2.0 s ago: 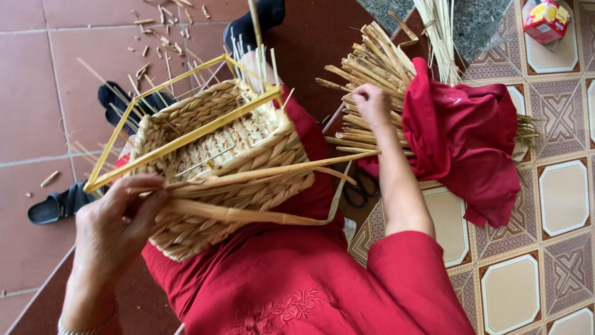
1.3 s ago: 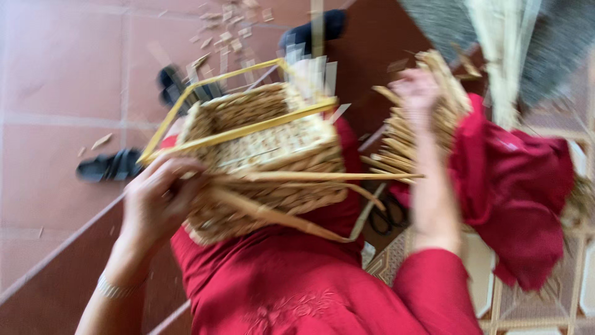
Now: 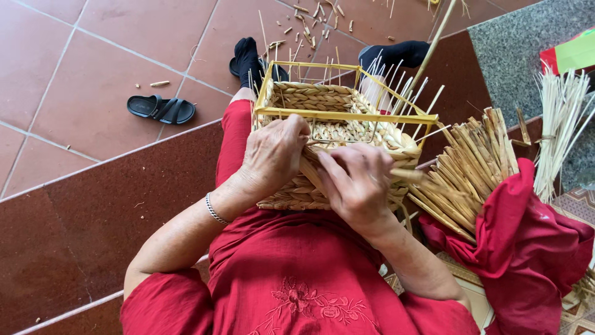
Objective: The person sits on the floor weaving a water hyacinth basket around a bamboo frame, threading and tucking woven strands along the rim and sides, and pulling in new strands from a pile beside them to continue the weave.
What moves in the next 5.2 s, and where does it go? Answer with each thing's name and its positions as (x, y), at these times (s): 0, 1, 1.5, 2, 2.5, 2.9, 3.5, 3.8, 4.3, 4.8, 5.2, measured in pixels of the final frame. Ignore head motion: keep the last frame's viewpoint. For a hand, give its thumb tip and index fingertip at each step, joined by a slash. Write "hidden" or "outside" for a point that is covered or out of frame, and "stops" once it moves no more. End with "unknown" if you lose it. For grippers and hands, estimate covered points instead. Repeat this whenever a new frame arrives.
woven water hyacinth basket with yellow frame: (335, 141) (331, 146) (330, 147) (329, 147) (329, 147) (332, 152) (332, 156) (335, 151) stops
long dried water hyacinth strand: (409, 176) hidden hidden hidden (420, 194) (385, 192) (361, 191) (370, 200) (409, 205) (343, 110) (342, 110)
left hand: (304, 138)/(302, 130) (326, 162)/(318, 158) (315, 180)/(330, 156) (311, 174)/(323, 155) (311, 153)/(311, 147) (316, 136)/(308, 143) (311, 140)/(308, 142) (317, 136)/(317, 138) (321, 139)/(329, 149) (316, 163)/(327, 164) (291, 85)/(302, 88)
right hand: (321, 170)/(321, 157) (350, 150)/(360, 146) (336, 155)/(360, 157) (338, 148)/(366, 149) (338, 166)/(358, 175) (416, 176)/(430, 180) (390, 210)/(394, 203) (410, 248)/(409, 227) (477, 225)/(486, 213) (338, 165)/(339, 156) (331, 178)/(334, 169)

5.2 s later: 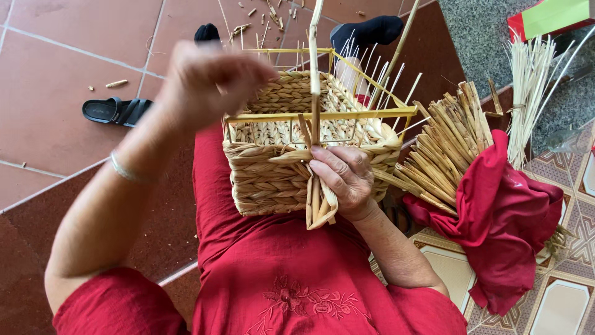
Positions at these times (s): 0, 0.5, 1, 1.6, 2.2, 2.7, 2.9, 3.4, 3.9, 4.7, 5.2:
woven water hyacinth basket with yellow frame: (310, 140) (308, 144) (305, 146) (299, 142) (302, 130) (305, 127) (306, 126) (313, 109) (315, 109) (315, 115) (307, 113)
long dried water hyacinth strand: (315, 98) (313, 93) (286, 121) (322, 203) (307, 166) (329, 151) (320, 170) (323, 151) (295, 94) (249, 4) (229, 8)
left hand: (257, 76)/(270, 80) (288, 148)/(305, 142) (295, 156)/(305, 153) (270, 92)/(258, 96) (272, 93)/(300, 100) (282, 139)/(302, 139) (286, 128)/(295, 129) (272, 91)/(280, 93) unknown
right hand: (311, 169)/(313, 161) (309, 181)/(317, 174) (304, 177)/(312, 170) (307, 184)/(308, 172) (296, 161)/(301, 154) (302, 163)/(300, 151) (304, 158)/(303, 150) (308, 152)/(306, 140) (310, 154)/(311, 139) (318, 160)/(303, 139) (311, 154)/(295, 133)

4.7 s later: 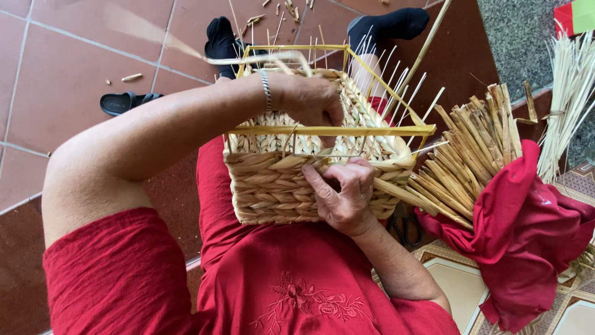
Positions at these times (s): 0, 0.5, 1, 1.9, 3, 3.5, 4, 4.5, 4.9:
woven water hyacinth basket with yellow frame: (316, 145) (310, 144) (304, 149) (299, 148) (303, 135) (308, 134) (314, 120) (302, 118) (302, 116)
long dried water hyacinth strand: (270, 58) (254, 61) (280, 73) (267, 80) (271, 82) (291, 88) (379, 95) (392, 155) (394, 159)
left hand: (326, 148)/(328, 142) (310, 144)/(292, 142) (333, 154)/(331, 156) (330, 161)/(329, 166) (320, 151)/(332, 139) (254, 138)/(239, 115) (268, 117)/(264, 102) (278, 130)/(294, 99) (295, 122)/(303, 106)
right hand: (316, 182)/(303, 170) (311, 177)/(298, 167) (348, 190)/(345, 185) (368, 175)/(350, 154) (371, 150)/(360, 140) (346, 124)/(347, 124) (385, 139)/(405, 134) (426, 184)/(440, 174) (443, 193)/(456, 188)

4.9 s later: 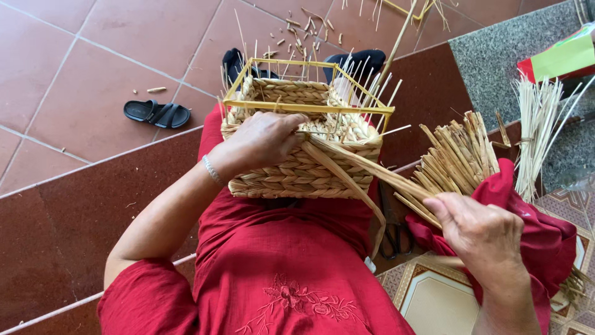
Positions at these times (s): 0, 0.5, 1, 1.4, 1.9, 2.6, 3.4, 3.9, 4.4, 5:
woven water hyacinth basket with yellow frame: (302, 133) (300, 137) (294, 142) (296, 142) (295, 140) (293, 142) stops
long dried water hyacinth strand: (381, 173) (377, 170) (384, 172) (336, 152) (334, 148) (338, 159) (353, 171) (351, 156) (355, 154) (416, 179)
left hand: (295, 138)/(303, 125) (295, 139)/(297, 131) (309, 143)/(315, 133) (307, 168)/(328, 135) (311, 162)/(318, 151) (311, 145)/(325, 128) (309, 166)/(319, 138) (323, 170)/(337, 150) (329, 159)/(329, 138) (321, 160)/(331, 139)
right hand: (426, 205)/(437, 202) (424, 189)/(416, 192) (332, 195)/(343, 178) (348, 153)/(351, 145) (334, 152)/(358, 142) (344, 163)/(357, 159) (369, 189)/(369, 166) (362, 157)/(361, 145) (376, 159)/(378, 151) (342, 154)/(352, 146)

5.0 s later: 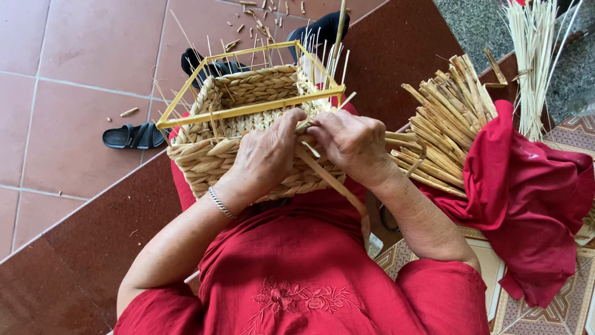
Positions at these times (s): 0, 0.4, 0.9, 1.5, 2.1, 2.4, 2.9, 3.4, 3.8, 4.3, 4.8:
long dried water hyacinth strand: (395, 138) (395, 140) (395, 142) (318, 145) (370, 119) (384, 91) (346, 123) (349, 134) (361, 127) (348, 131) (349, 144)
left hand: (295, 140)/(299, 116) (299, 148)/(303, 126) (294, 151)/(298, 136) (295, 134)/(298, 119) (309, 147)/(316, 124) (305, 123)/(300, 111) (321, 135)/(320, 128) (316, 125)/(312, 116) (318, 131)/(326, 108) (325, 148)/(325, 128) (322, 124)/(311, 108)
right hand: (312, 130)/(320, 119) (313, 124)/(326, 123) (304, 130)/(325, 127) (321, 152)/(331, 144) (337, 134)/(338, 124) (328, 134)/(330, 123) (332, 131)/(351, 112) (328, 128)/(345, 130) (328, 170)/(350, 143) (371, 131)/(365, 125) (337, 129)/(335, 117)

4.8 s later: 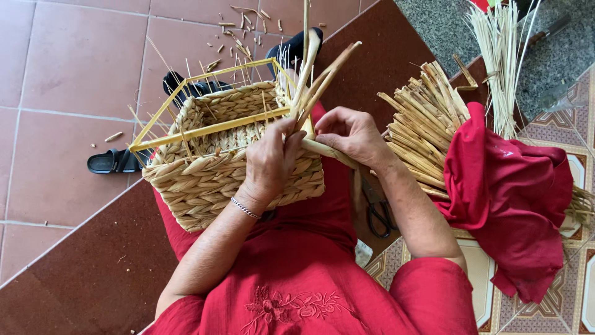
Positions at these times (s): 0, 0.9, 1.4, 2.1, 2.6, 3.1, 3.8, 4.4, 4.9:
woven water hyacinth basket with yellow frame: (234, 151) (232, 151) (244, 142) (247, 142) (234, 151) (226, 164) (233, 165) (228, 153) (228, 151)
long dried water hyacinth strand: (330, 152) (317, 148) (329, 138) (332, 139) (321, 156) (317, 178) (318, 181) (318, 168) (318, 165)
long dried water hyacinth strand: hidden hidden hidden hidden hidden (383, 183) (380, 184) (405, 146) (382, 135)
left hand: (302, 134)/(291, 119) (296, 169)/(292, 144) (160, 158)/(160, 142) (153, 161)/(162, 148) (204, 175)/(196, 169) (283, 150)/(278, 147) (280, 151)/(279, 141) (286, 142)/(285, 128) (283, 143)/(287, 123)
right hand: (318, 138)/(315, 127) (324, 118)/(330, 114) (332, 112)/(328, 112) (399, 88)/(383, 102) (442, 125)/(419, 116) (403, 161)/(403, 161) (389, 162)/(394, 162) (329, 133)/(332, 127) (306, 128)/(309, 127)

